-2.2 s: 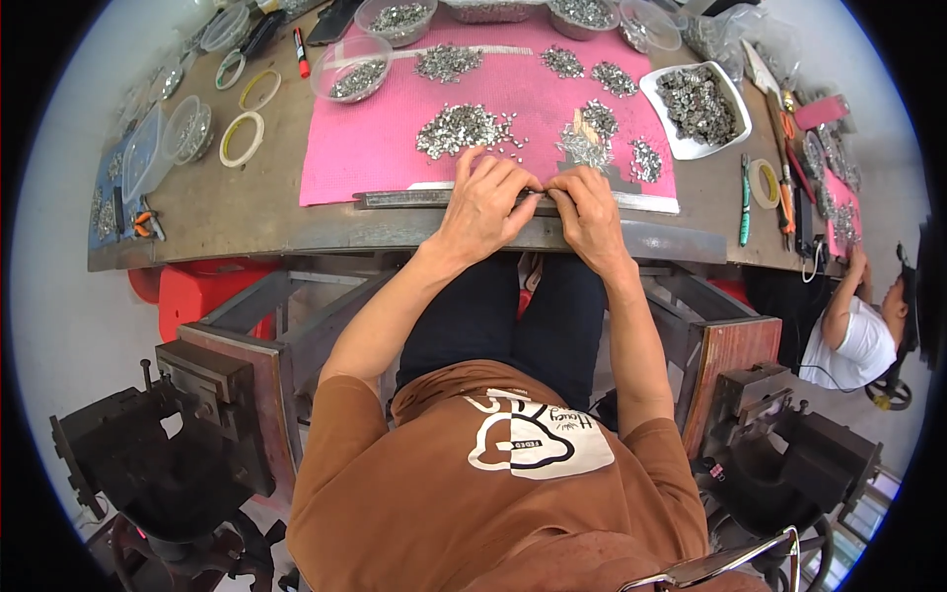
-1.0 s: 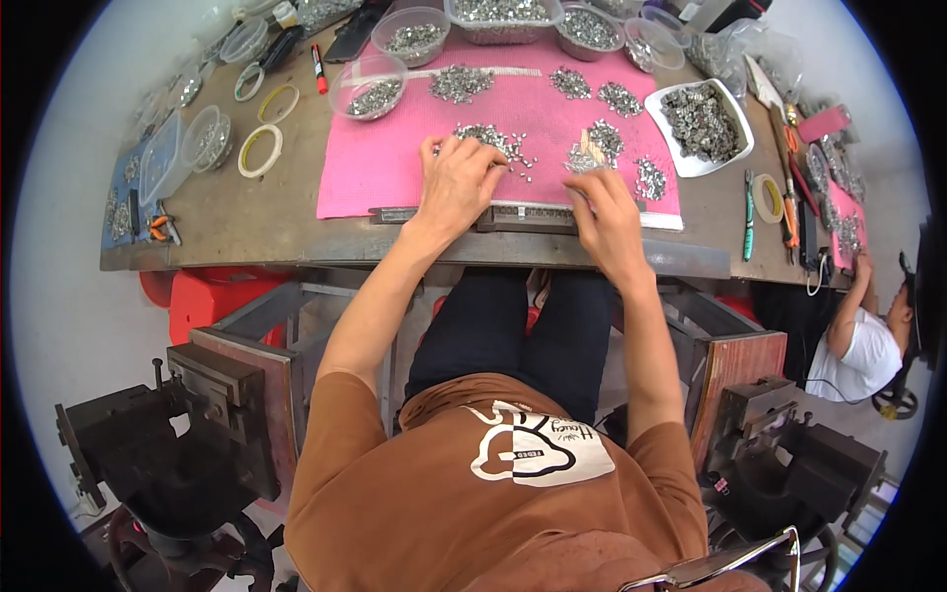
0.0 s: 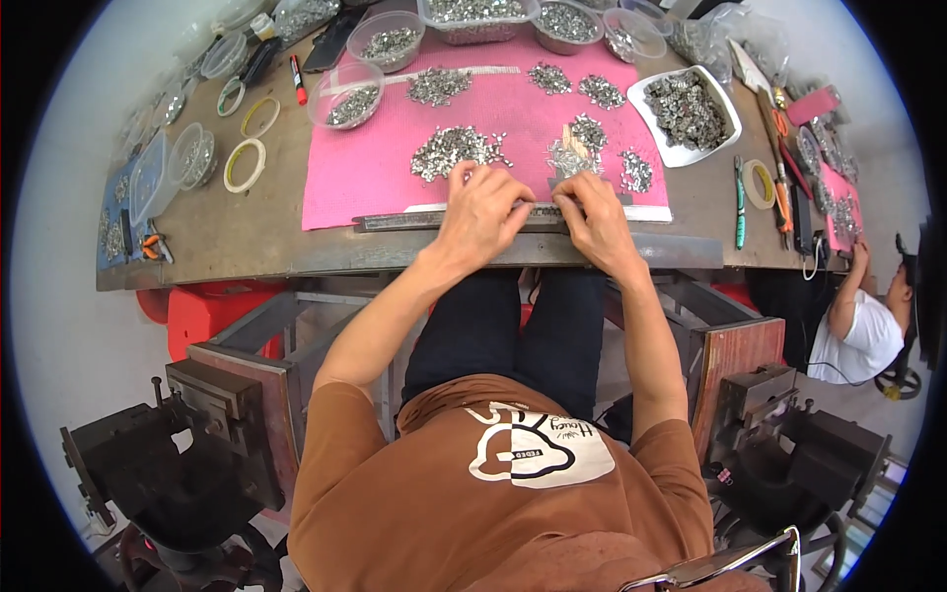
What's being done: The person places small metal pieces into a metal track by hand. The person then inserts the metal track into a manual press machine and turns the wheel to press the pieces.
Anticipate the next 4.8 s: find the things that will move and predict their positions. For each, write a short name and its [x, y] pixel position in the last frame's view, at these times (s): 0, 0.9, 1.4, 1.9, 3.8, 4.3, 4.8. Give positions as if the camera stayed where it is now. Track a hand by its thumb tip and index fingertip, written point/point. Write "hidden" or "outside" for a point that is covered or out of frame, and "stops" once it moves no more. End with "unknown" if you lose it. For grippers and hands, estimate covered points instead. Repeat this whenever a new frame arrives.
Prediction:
long narrow metal track: [462, 221] [462, 221] [462, 221] [463, 221] [519, 220] stops
left hand: [528, 206]/[525, 199] [489, 204]/[494, 194] [498, 206]/[502, 198] [540, 211]/[533, 191] [529, 236]/[533, 200] [545, 95]/[540, 91] [547, 94]/[542, 87]
right hand: [558, 199]/[561, 195] [511, 166]/[520, 159] [561, 186]/[563, 182] [562, 210]/[565, 202] [603, 112]/[612, 111] [607, 111]/[615, 112] [570, 219]/[573, 218]

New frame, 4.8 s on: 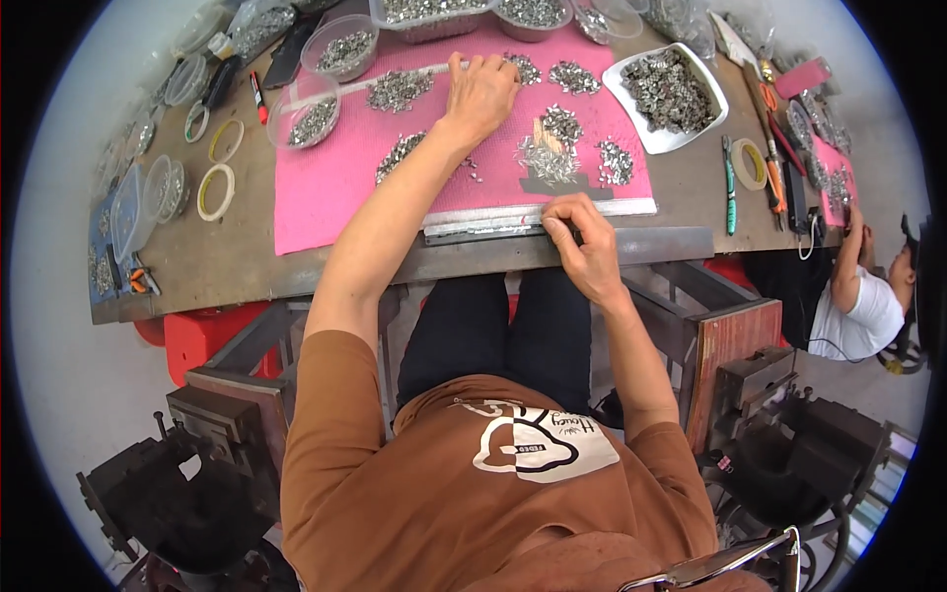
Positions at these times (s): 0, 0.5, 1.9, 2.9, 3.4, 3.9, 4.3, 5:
left hand: [516, 84]/[511, 78] [517, 81]/[510, 76] [503, 134]/[503, 127] [509, 221]/[511, 215] [514, 226]/[513, 220] [504, 230]/[503, 208] [510, 234]/[510, 216] [518, 81]/[514, 78]
right hand: [547, 220]/[549, 218] [538, 219]/[542, 214] [547, 154]/[550, 150] [553, 214]/[549, 200] [556, 213]/[552, 207] [555, 213]/[552, 207] [572, 191]/[570, 182] [559, 189]/[558, 181]

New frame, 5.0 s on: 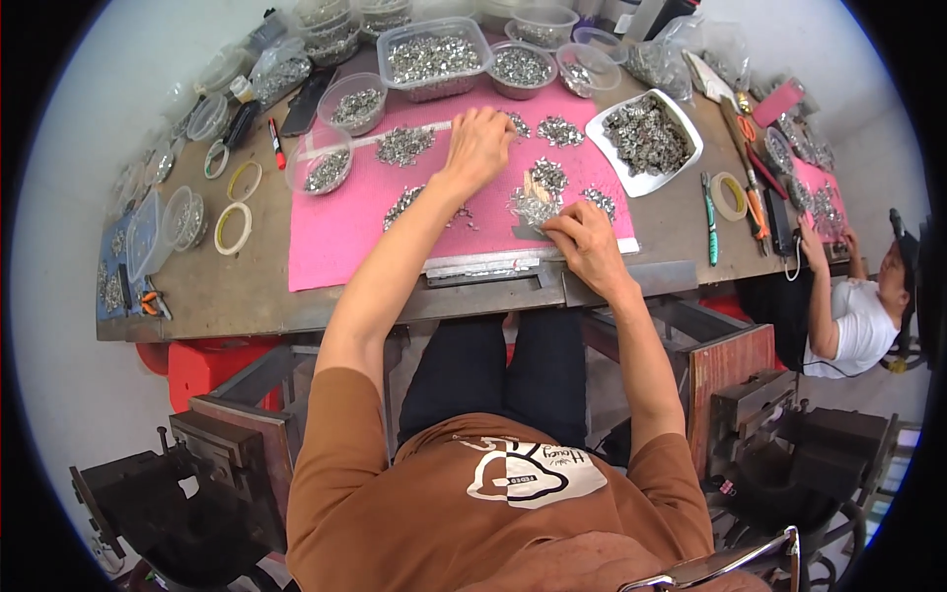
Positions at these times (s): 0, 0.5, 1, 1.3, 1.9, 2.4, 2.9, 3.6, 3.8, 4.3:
left hand: [513, 134]/[509, 131] [485, 220]/[493, 207] [507, 280]/[514, 258] [504, 272]/[507, 248] [496, 274]/[495, 253] unknown
right hand: [550, 233]/[549, 225] [548, 233]/[545, 226] [549, 224]/[549, 219] [539, 220]/[536, 214] [533, 242]/[538, 237] [531, 259]/[535, 255] [528, 268]/[525, 261] [522, 209]/[522, 203] [535, 205]/[537, 201] [474, 157]/[470, 152]

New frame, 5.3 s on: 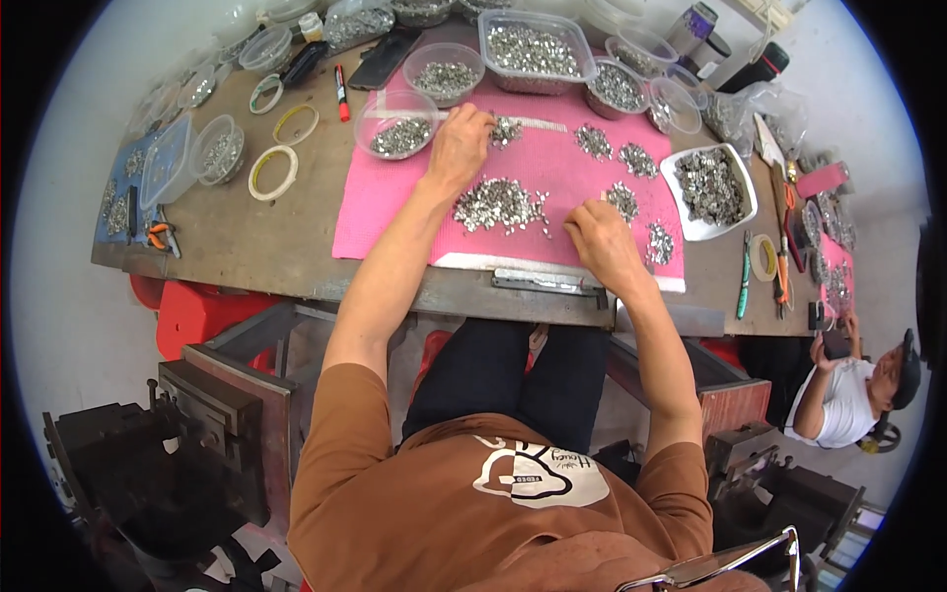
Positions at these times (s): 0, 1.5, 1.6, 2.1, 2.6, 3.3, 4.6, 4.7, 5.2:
left hand: [489, 128]/[491, 122] [536, 242]/[544, 233] [531, 241]/[538, 232] [512, 239]/[516, 231] [516, 243]/[513, 238] [538, 277]/[537, 270] [541, 286]/[540, 277] [539, 287]/[540, 277] [525, 237]/[520, 229]
right hand: [568, 226]/[572, 222] [555, 279]/[558, 273] [554, 284]/[555, 277] [549, 245]/[557, 239] [566, 277]/[568, 272] [572, 262]/[571, 255] [564, 241]/[564, 232] stops

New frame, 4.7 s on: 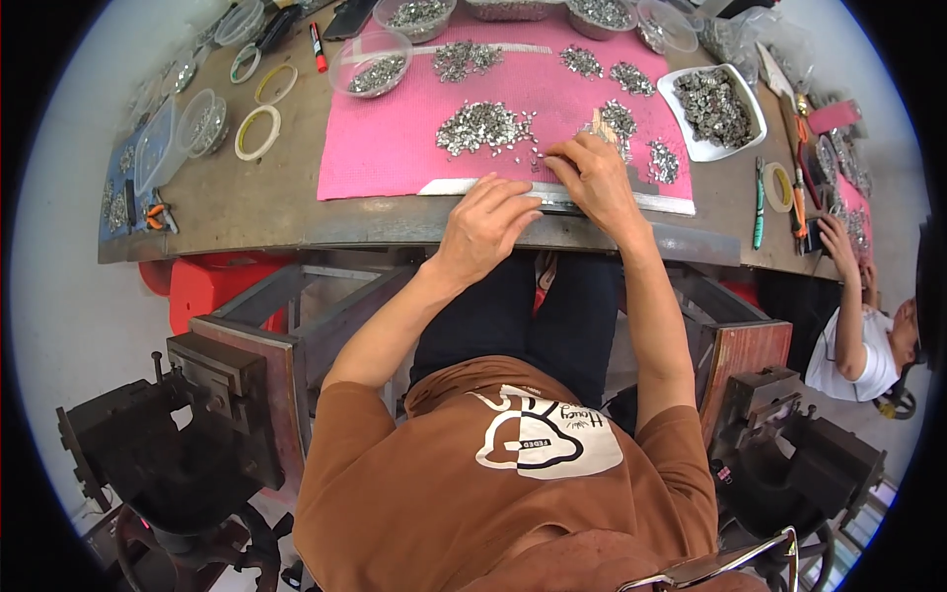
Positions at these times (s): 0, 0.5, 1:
left hand: [533, 210]/[532, 200] [516, 162]/[510, 154] [514, 155]/[513, 149]
right hand: [552, 160]/[553, 151] [550, 165]/[556, 156] [569, 202]/[572, 195]

